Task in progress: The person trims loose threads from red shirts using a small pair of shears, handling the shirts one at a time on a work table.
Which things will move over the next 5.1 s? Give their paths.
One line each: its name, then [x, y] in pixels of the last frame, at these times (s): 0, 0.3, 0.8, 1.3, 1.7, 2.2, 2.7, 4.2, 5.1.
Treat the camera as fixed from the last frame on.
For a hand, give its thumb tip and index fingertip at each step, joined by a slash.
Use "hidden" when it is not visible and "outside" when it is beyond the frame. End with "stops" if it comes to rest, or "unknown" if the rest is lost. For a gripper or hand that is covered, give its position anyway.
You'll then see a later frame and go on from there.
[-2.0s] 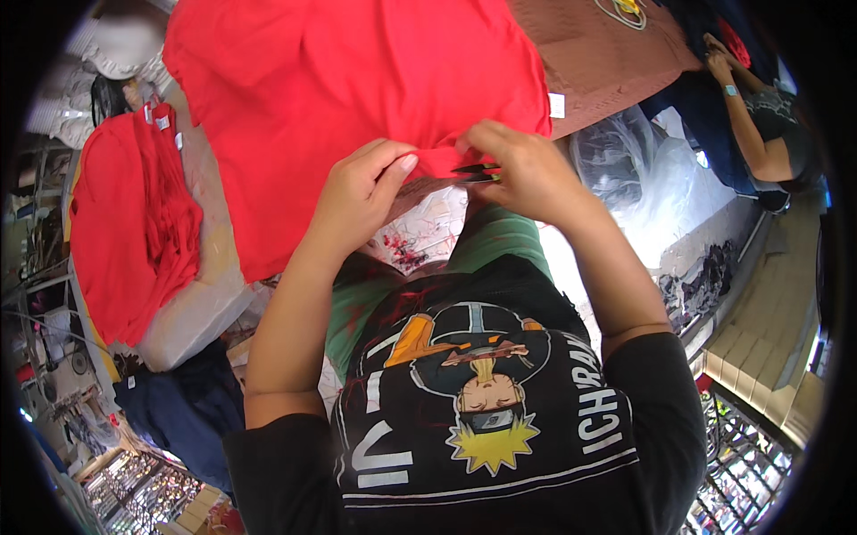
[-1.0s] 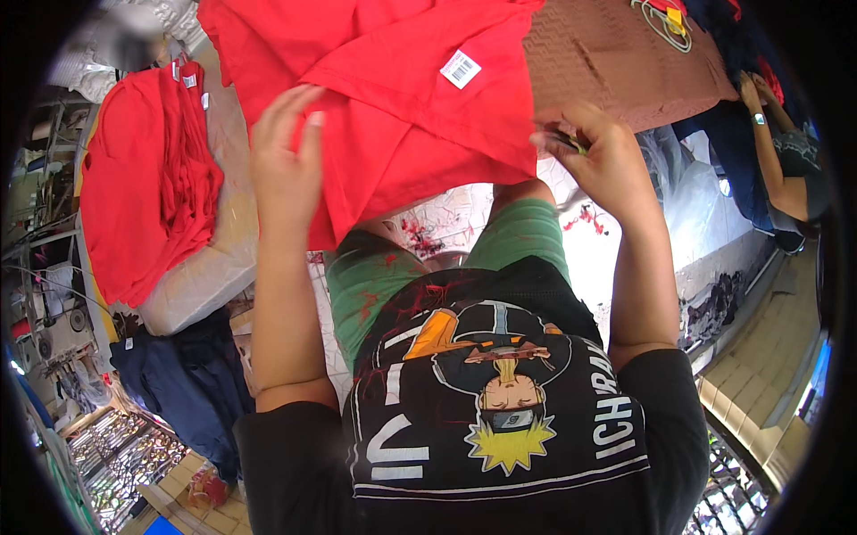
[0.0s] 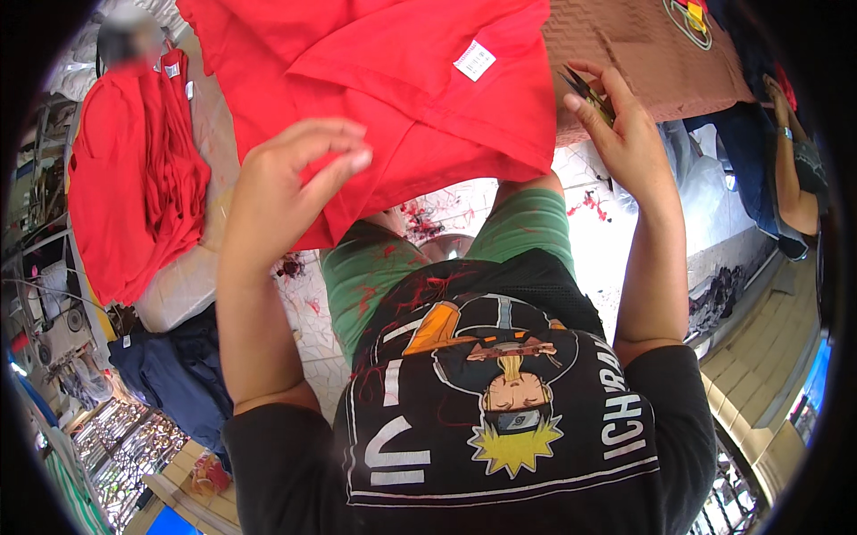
small black thread shears: [587, 92] [482, 99] [485, 114] [494, 103] [472, 110] [460, 118] [497, 135] [547, 88] [509, 86]
left hand: [363, 167]/[366, 151] [442, 130]/[432, 106] [433, 107]/[426, 101] [414, 163]/[402, 166] [435, 123]/[427, 107] [410, 105]/[413, 100] [376, 149]/[387, 150] [443, 52]/[450, 55] [447, 134]/[429, 110]
right hand: [565, 100]/[571, 75] [478, 108]/[475, 88] [478, 123]/[474, 108] [485, 112]/[481, 96] [466, 117]/[463, 102] [460, 126]/[455, 108] [496, 144]/[494, 111] [532, 93]/[533, 74] [495, 94]/[499, 74]

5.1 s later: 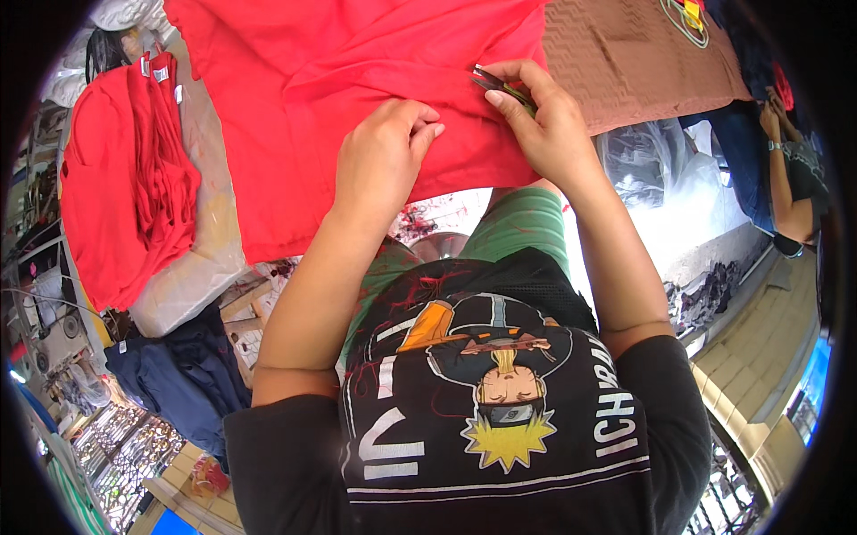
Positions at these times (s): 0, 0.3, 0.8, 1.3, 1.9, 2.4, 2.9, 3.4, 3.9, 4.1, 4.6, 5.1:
red T-shirt: [364, 87] [367, 79] [378, 95] [377, 102] [374, 87] [376, 105] [376, 107] [377, 103] [417, 96] [418, 99] [425, 79] [413, 79]
small black thread shears: [503, 88] [503, 103] [514, 87] [464, 154] [459, 144] [497, 204] [484, 140] [413, 59] [701, 87] [650, 82] [398, 129] [408, 112]
left hand: [440, 137]/[422, 112] [429, 104]/[427, 105] [365, 227]/[387, 203] [419, 208]/[411, 203] [399, 223]/[389, 211] [351, 290]/[342, 285] [405, 211]/[407, 199] [364, 208]/[328, 162] [327, 231]/[338, 217] [322, 212]/[324, 199] [354, 139]/[347, 129] [370, 234]/[380, 229]
right hand: [490, 96]/[494, 76] [494, 111]/[492, 89] [506, 103]/[506, 75] [439, 172]/[451, 147] [437, 159]/[453, 134] [481, 222]/[474, 203] [458, 152]/[460, 135] [402, 60]/[405, 35] [690, 78]/[690, 66] [623, 46]/[618, 26] [390, 139]/[394, 122] [394, 128]/[396, 107]

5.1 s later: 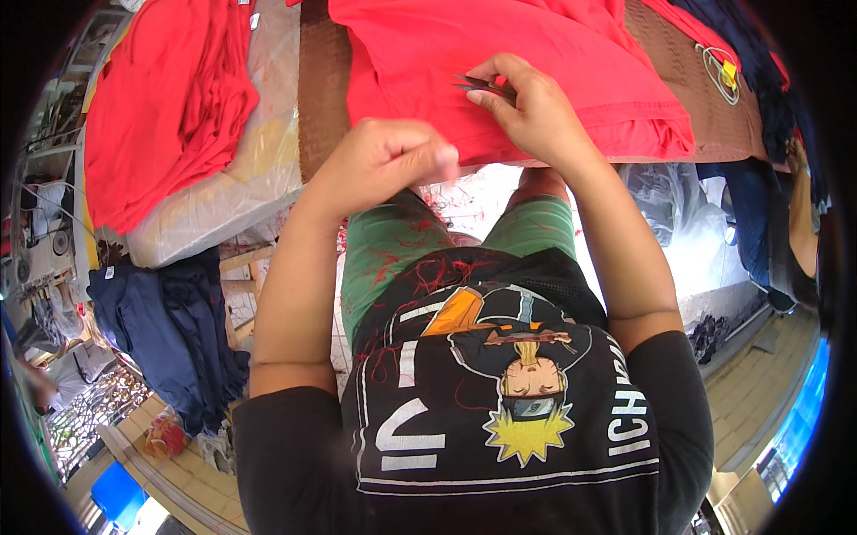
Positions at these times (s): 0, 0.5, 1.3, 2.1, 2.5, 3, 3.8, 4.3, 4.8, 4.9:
red T-shirt: [502, 60] [506, 60] [505, 56] [500, 60] [491, 47] [488, 55] [474, 58] [468, 62] stops
small black thread shears: [487, 88] [487, 104] [478, 114] [466, 78] [448, 93] [445, 118] [442, 121] [464, 97] [432, 124] [431, 124]
left hand: [439, 178]/[448, 177] [428, 98]/[430, 99] [427, 102]/[423, 103] [374, 84]/[362, 64] [406, 128]/[396, 104] [391, 126]/[387, 118] [396, 110]/[395, 108] [345, 186]/[334, 167] [391, 129]/[382, 123] [383, 124]/[377, 123]
right hand: [472, 98]/[477, 81] [473, 109]/[474, 94] [472, 118]/[470, 105] [446, 86]/[452, 63] [433, 105]/[437, 81] [432, 127]/[433, 110] [433, 129]/[435, 120] [454, 106]/[456, 93] [425, 131]/[425, 120] [424, 132]/[425, 120]

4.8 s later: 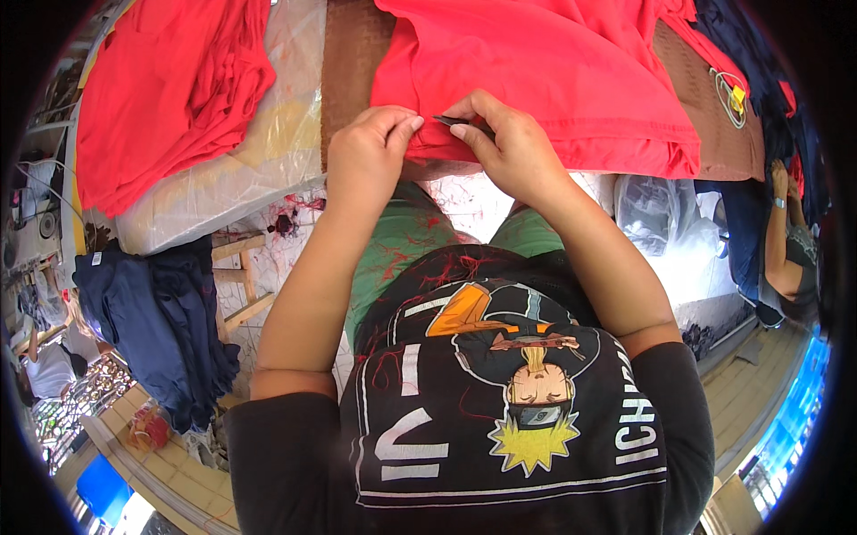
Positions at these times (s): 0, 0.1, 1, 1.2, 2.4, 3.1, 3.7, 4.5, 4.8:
red T-shirt: [529, 70] [529, 70] [522, 65] [519, 67] [484, 63] [481, 79] [503, 81] [527, 52] [541, 53]
small black thread shears: [463, 122] [463, 122] [449, 123] [450, 124] hidden hidden hidden [621, 119] [599, 84]
left hand: [418, 122]/[408, 115] [409, 116]/[401, 114] [410, 135]/[401, 126] [399, 135]/[393, 132] [409, 149]/[397, 137] [420, 151]/[403, 137] [373, 246]/[361, 239] [362, 136]/[365, 106] [387, 122]/[397, 100]
right hand: [456, 128]/[456, 116] [455, 129]/[456, 116] [442, 129]/[442, 118] [442, 131]/[442, 119] [582, 449]/[569, 467] [577, 481]/[539, 520] [601, 488]/[565, 525] [582, 118]/[579, 101] [574, 85]/[592, 82]

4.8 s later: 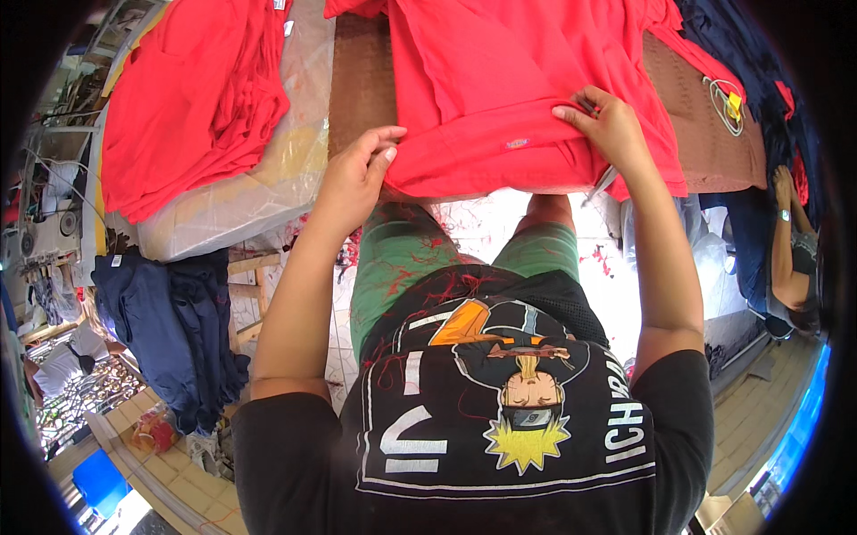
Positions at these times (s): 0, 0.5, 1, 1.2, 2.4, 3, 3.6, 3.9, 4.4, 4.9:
small black thread shears: [585, 106] [541, 116] [523, 140] [519, 137] [535, 126] [502, 144] [511, 134] [478, 130] [479, 131] [475, 138]
left hand: [388, 150]/[397, 130] [483, 145]/[499, 132] [476, 133]/[474, 130] [475, 125]/[471, 123] [398, 180]/[394, 168] [455, 139]/[450, 126] [397, 182]/[390, 180] [446, 150]/[437, 128] [442, 141]/[437, 132] [434, 127]/[430, 125]
right hand: [561, 108]/[580, 105] [528, 123]/[528, 106] [517, 144]/[515, 132] [514, 145]/[512, 130] [520, 132]/[516, 114] [499, 148]/[497, 137] [498, 142]/[499, 127] [470, 135]/[471, 124] [472, 135]/[473, 126] [469, 144]/[467, 132]

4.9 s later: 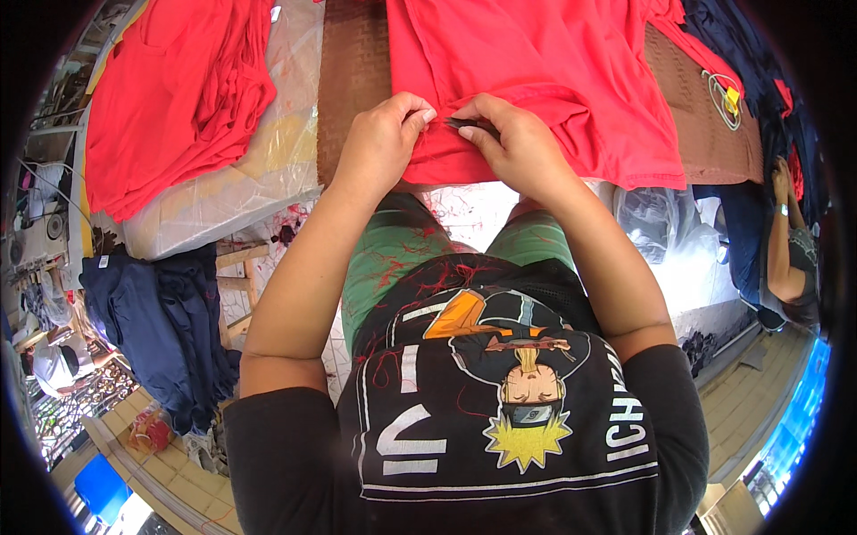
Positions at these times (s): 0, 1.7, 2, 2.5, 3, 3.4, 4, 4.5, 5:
small black thread shears: [471, 124] [446, 130] [441, 134] [464, 112] [462, 119] [456, 122] [519, 84] [531, 82] [545, 94]
left hand: [429, 112]/[423, 111] [419, 112]/[411, 112] [418, 112]/[410, 112] [426, 131]/[419, 111] [414, 114]/[407, 114] [412, 111]/[405, 112] [339, 174]/[338, 164] [286, 248]/[276, 236] [438, 129]/[432, 102]
right hand: [465, 130]/[463, 119] [450, 138]/[454, 127] [448, 140]/[454, 130] [458, 117]/[453, 107] [454, 125]/[450, 116] [448, 128]/[447, 116] [507, 89]/[506, 72] [517, 89]/[516, 71] [540, 104]/[539, 84]

